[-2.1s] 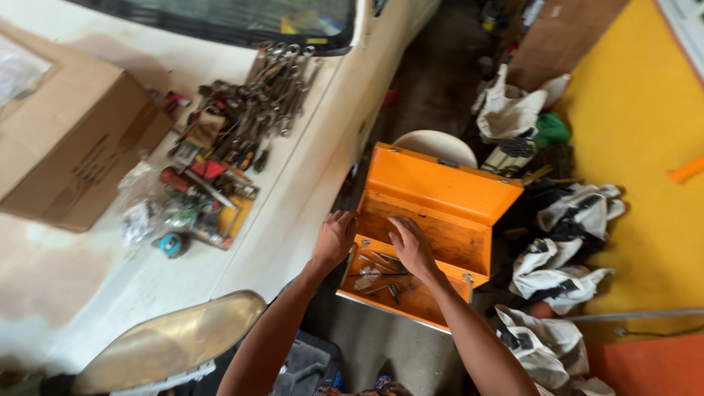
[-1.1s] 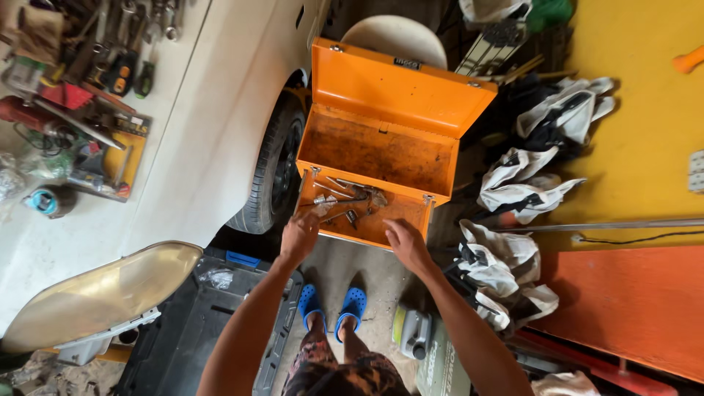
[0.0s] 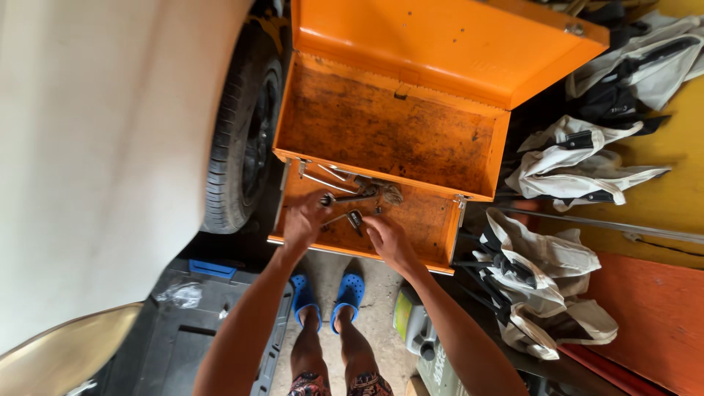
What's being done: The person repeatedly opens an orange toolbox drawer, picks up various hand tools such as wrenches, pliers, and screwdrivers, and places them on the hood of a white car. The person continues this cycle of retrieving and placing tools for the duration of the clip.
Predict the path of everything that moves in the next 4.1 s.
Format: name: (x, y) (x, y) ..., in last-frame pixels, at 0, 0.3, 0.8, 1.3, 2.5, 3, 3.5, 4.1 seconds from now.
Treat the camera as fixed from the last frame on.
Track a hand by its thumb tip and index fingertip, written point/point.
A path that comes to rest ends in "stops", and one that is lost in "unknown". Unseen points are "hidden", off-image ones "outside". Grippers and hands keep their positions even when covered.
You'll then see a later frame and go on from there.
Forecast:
large steel socket: (327, 200) (331, 221) (289, 234) (160, 256) outside outside outside outside
left hand: (314, 207)/(327, 190) (339, 230)/(330, 209) (271, 229)/(286, 227) (167, 288)/(106, 262) outside outside outside outside
right hand: (368, 230)/(364, 217) (339, 234)/(344, 212) (291, 260)/(297, 219) (201, 256)/(211, 213) outside outside outside outside

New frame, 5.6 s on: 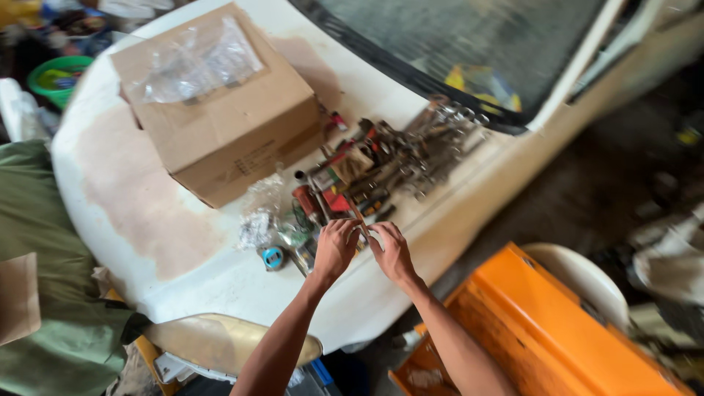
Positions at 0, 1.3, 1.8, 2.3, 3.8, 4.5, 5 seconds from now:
thick chrome extension bar: hidden hidden hidden (458, 347) (458, 347) (457, 362) (461, 369)
bunch of thin steel rods: hidden hidden hidden (476, 365) (447, 343) (447, 341) (447, 336)
left hand: (358, 231)/(360, 222) (515, 373)/(522, 349) (525, 393)/(533, 370) (463, 383)/(466, 374) (437, 337)/(446, 333) (434, 339)/(441, 332) (435, 338)/(434, 336)
right hand: (371, 237)/(371, 226) outside outside outside (454, 362)/(468, 352) (466, 366)/(467, 357) (476, 366)/(472, 362)

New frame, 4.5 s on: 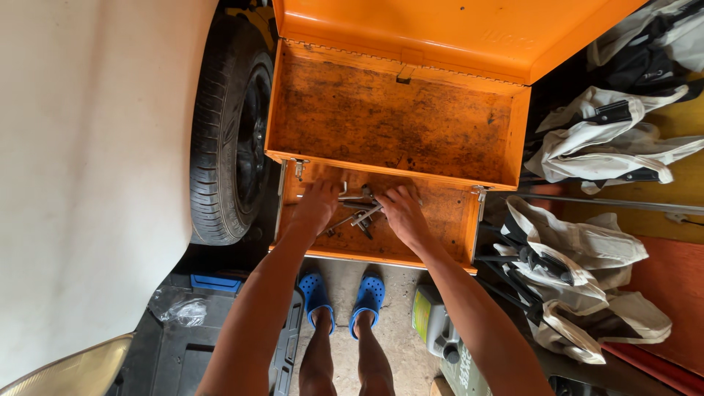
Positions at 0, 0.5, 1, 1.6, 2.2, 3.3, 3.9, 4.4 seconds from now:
thick chrome extension bar: (368, 213) (375, 219) (377, 225) (380, 210) (357, 226) outside outside outside
bunch of thin steel rods: (347, 196) (338, 192) (342, 206) (323, 235) (323, 251) outside outside outside
left hand: (330, 205)/(333, 190) (325, 207)/(324, 203) (339, 217)/(341, 213) (331, 226)/(331, 232) (314, 233)/(328, 228) outside outside outside
right hand: (383, 208)/(379, 197) (393, 199)/(387, 198) (403, 216)/(397, 208) (393, 233)/(394, 231) (364, 267)/(358, 261) outside outside outside

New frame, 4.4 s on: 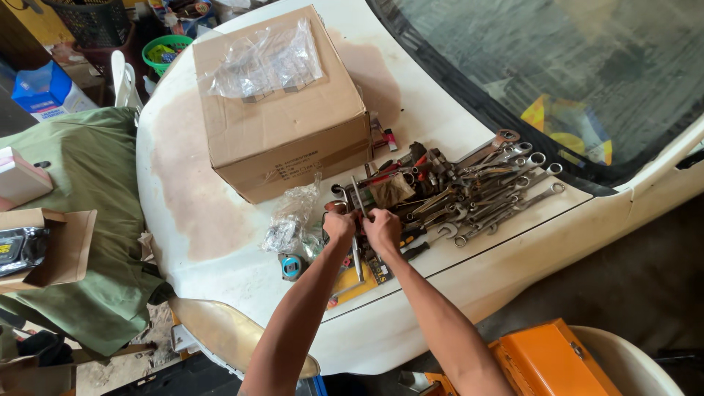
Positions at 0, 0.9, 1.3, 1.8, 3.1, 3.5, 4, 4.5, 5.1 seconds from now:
bunch of thin steel rods: (348, 209) (350, 225) (351, 222) (353, 212) stops
left hand: (357, 212)/(349, 210) (343, 211)/(343, 208) (335, 222)/(336, 213) (366, 265)/(366, 243) outside outside outside (431, 395)/(432, 378) (438, 393)/(435, 380)
right hand: (364, 217)/(368, 218) (365, 233)/(366, 222) (368, 243)/(371, 232) (371, 278)/(365, 262) outside outside outside outside outside

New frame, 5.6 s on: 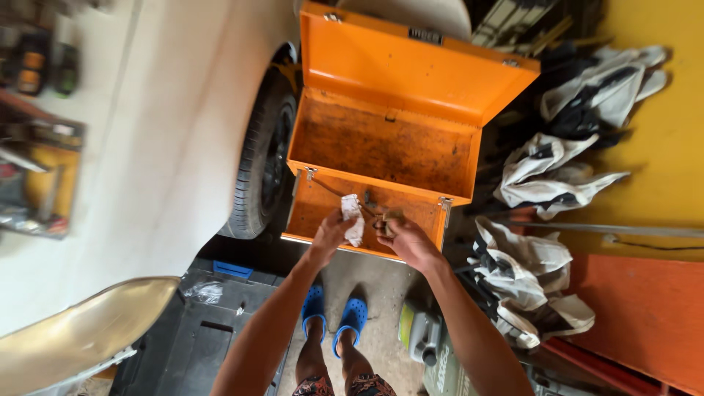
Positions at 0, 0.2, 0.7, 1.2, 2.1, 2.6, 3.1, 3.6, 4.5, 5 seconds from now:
small clear plastic packet: (352, 219) (359, 219) (363, 217) (360, 208) (339, 191) (344, 201) (349, 194) (349, 198) (340, 195) (323, 201)
crumpled brown scrap: (387, 222) (385, 220) (379, 215) (373, 210) (344, 198) (350, 202) (356, 200) (355, 204) (352, 201) (364, 204)
long rusty bent rod: (333, 190) (333, 190) (333, 190) (333, 190) (354, 192) (352, 186) (348, 182) (348, 182) hidden hidden
left hand: (353, 220)/(355, 215) (357, 217)/(359, 217) (371, 209)/(369, 208) (369, 208)/(368, 210) (344, 195)/(339, 194) (347, 199)/(345, 199) (351, 196)/(350, 197) (352, 197)/(350, 195) (349, 193)/(348, 190) (335, 197)/(340, 183)
right hand: (393, 220)/(384, 214) (380, 223)/(376, 217) (384, 218)/(381, 209) (378, 215)/(383, 210) (390, 205)/(389, 203) (386, 202)/(388, 204) (361, 198)/(361, 195) (358, 200)/(355, 197) (360, 198)/(357, 193) (371, 202)/(372, 197)

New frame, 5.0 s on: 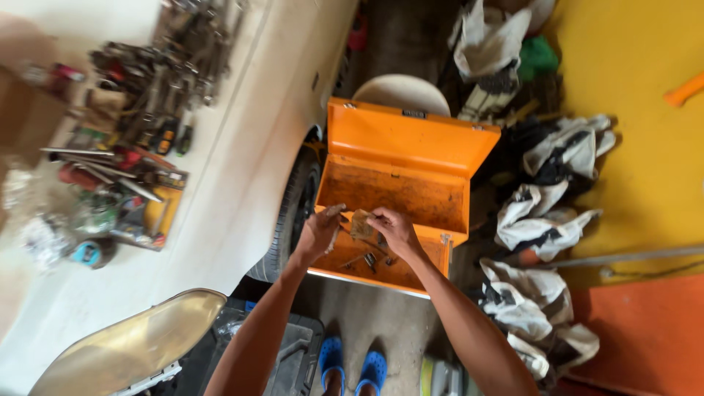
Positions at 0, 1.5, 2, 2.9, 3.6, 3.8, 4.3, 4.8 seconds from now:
small clear plastic packet: (331, 229) (147, 235) (86, 207) (50, 163) (66, 145) hidden hidden hidden
crumpled brown scrap: (364, 227) (122, 255) (61, 208) (51, 103) (69, 117) (51, 104) outside outside
left hand: (340, 217)/(343, 207) (155, 230)/(156, 226) (95, 204)/(93, 202) (62, 163)/(61, 156) (58, 150)/(42, 135) (53, 133)/(46, 125) (118, 156)/(113, 137) (231, 176)/(229, 149)
right hand: (368, 221)/(369, 218) (175, 223)/(182, 219) (111, 196)/(115, 191) (80, 110)/(84, 115) (102, 115)/(100, 109) (97, 119)/(99, 116) (132, 142)/(132, 139) (248, 159)/(234, 157)

